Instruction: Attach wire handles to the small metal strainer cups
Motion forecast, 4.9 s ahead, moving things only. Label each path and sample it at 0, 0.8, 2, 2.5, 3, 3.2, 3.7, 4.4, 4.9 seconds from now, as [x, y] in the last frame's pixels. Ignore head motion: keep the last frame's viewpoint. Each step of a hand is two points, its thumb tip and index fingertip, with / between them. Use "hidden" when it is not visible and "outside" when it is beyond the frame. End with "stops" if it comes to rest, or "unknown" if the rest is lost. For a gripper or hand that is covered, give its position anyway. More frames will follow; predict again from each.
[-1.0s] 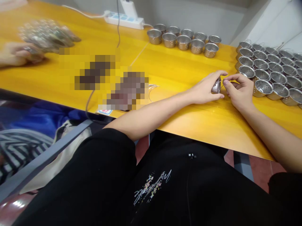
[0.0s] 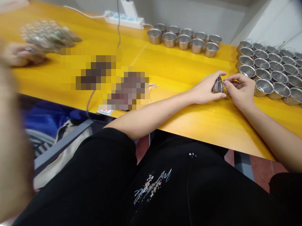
curved wire handle: [222, 82] [220, 83] [218, 82] [217, 82] [220, 82] [218, 81] [216, 83] [214, 85] [220, 82]
left hand: [221, 97]/[228, 75] [219, 95]/[226, 75] [219, 93]/[223, 73] [217, 95]/[224, 74] [218, 99]/[227, 77] [218, 98]/[226, 77] [215, 98]/[226, 76] stops
right hand: [221, 81]/[224, 82] [219, 83]/[223, 84] [217, 85]/[218, 85] [220, 84]/[218, 84] [224, 82]/[218, 82] [222, 85]/[216, 81] [220, 91]/[210, 87] [216, 96]/[210, 91] [222, 83]/[221, 83]

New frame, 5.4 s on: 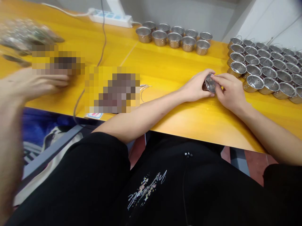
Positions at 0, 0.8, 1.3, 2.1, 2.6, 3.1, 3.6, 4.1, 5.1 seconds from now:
small metal strainer cup: [209, 84] [210, 82] [210, 83] [209, 82] [209, 83] [210, 83] [212, 86] [208, 82] [225, 78]
curved wire handle: [209, 78] [210, 79] [208, 80] [207, 79] [207, 79] [209, 81] [211, 81] [206, 80] [227, 72]
right hand: [213, 85]/[206, 79] [213, 81]/[210, 81] [212, 85]/[206, 80] [212, 87]/[205, 82] [210, 87]/[205, 86] [211, 82]/[208, 81] [215, 77]/[209, 76] [208, 86]/[203, 82] [229, 73]/[226, 72]

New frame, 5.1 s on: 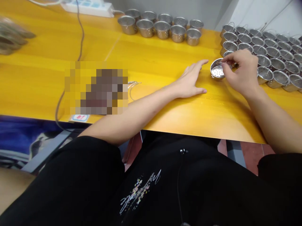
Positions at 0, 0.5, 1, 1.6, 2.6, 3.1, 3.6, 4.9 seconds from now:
small metal strainer cup: [218, 69] [228, 74] [230, 72] [233, 72] stops
small metal strainer cup: [193, 36] [193, 36] [193, 36] [193, 36] [192, 35] [199, 71] stops
curved wire handle: [220, 63] [227, 66] hidden hidden hidden hidden hidden hidden
left hand: [205, 93]/[209, 63] [204, 94]/[209, 69] [203, 93]/[208, 71] [199, 79]/[201, 56] [214, 70]/[217, 41] [219, 92]/[223, 95] [217, 130]/[216, 131] [224, 125]/[220, 127]
right hand: [222, 64]/[219, 64] [227, 65]/[226, 63] [221, 75]/[218, 68] [202, 92]/[199, 92] [187, 46]/[189, 22] [174, 41]/[175, 27] [152, 77]/[146, 81] [198, 47]/[207, 53]

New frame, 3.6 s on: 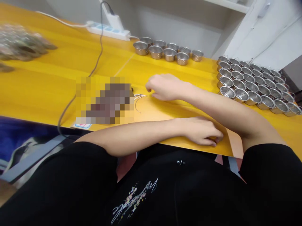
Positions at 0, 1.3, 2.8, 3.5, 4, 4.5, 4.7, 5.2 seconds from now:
small metal strainer cup: [200, 91] [200, 91] [199, 97] [197, 98] [198, 102] [200, 105] stops
curved wire handle: hidden [192, 75] [204, 93] [203, 95] [204, 99] [205, 101] stops
left hand: [214, 145]/[213, 146] [221, 140]/[217, 142] [200, 88]/[196, 88] [198, 92]/[198, 90] [201, 95]/[203, 95] [202, 96]/[205, 99] [203, 97]/[206, 101] [203, 97]/[206, 98]
right hand: [157, 92]/[151, 95] [200, 74]/[206, 78] [204, 98]/[209, 98] [201, 103]/[206, 101] [203, 107]/[204, 105] [202, 110]/[204, 105] [203, 111]/[204, 106] [204, 110]/[207, 108]

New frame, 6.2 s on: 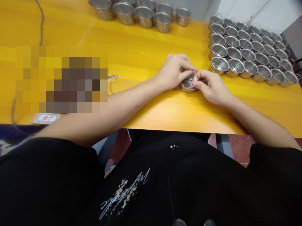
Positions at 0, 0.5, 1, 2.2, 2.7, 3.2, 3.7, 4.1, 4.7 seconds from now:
small metal strainer cup: [188, 83] [188, 83] [194, 73] [193, 75] [194, 75] [193, 71] [192, 66] [192, 70] [191, 78]
curved wire handle: [194, 77] [192, 75] [201, 65] [200, 67] [199, 68] [197, 69] [195, 65] [196, 67] [196, 70]
left hand: [192, 73]/[195, 74] [194, 72]/[194, 71] [200, 89]/[201, 65] [195, 89]/[203, 65] [197, 87]/[201, 68] [197, 84]/[199, 54] [199, 83]/[197, 52] [192, 64]/[190, 63] [192, 68]/[192, 70]
right hand: [186, 83]/[195, 86] [186, 81]/[194, 83] [200, 63]/[203, 74] [195, 74]/[197, 79] [195, 75]/[197, 81] [193, 72]/[197, 77] [192, 74]/[196, 76] [195, 72]/[196, 73] [195, 73]/[196, 72]

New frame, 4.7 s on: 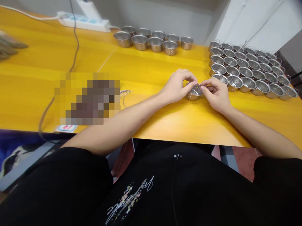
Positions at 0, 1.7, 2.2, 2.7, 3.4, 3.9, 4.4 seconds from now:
small metal strainer cup: [194, 92] hidden hidden hidden hidden [196, 44] [196, 44]
small metal strainer cup: [187, 43] [187, 43] [187, 43] [190, 55] [194, 71] [198, 85] hidden
left hand: [195, 84]/[195, 85] [193, 81]/[198, 76] [197, 85]/[202, 85] [197, 87]/[203, 89] [199, 99]/[206, 104] [204, 117]/[205, 124] [205, 118]/[204, 125]

